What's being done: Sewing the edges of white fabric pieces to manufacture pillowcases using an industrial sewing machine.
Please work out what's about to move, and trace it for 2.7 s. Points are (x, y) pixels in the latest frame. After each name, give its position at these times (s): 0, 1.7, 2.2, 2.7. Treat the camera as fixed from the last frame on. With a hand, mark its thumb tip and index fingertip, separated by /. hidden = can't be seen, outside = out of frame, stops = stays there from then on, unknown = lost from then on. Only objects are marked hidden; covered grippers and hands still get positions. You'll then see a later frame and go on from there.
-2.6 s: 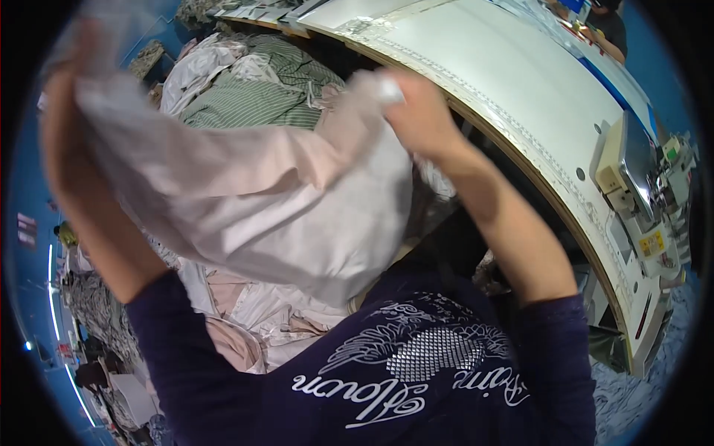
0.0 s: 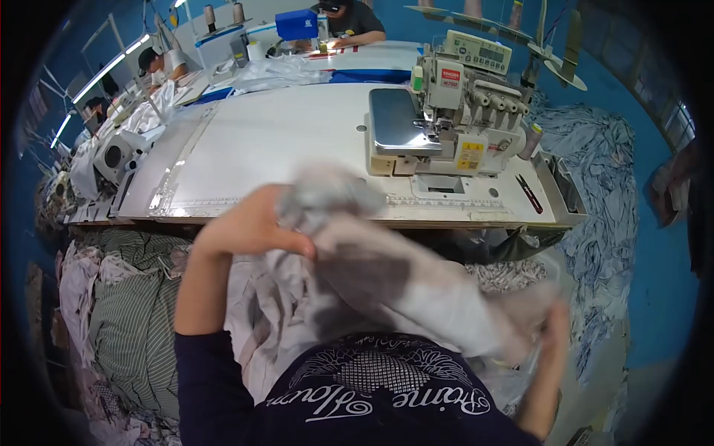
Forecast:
white and pale pink fabric piece: (402, 279) (295, 312) (326, 152) (260, 227)
left hand: (310, 245)/(318, 212) (162, 297)/(149, 290) (106, 46)/(109, 47) (98, 70)/(109, 63)
right hand: (553, 298)/(542, 296) (574, 193)/(570, 176) (610, 239)/(615, 216) (483, 191)/(474, 178)

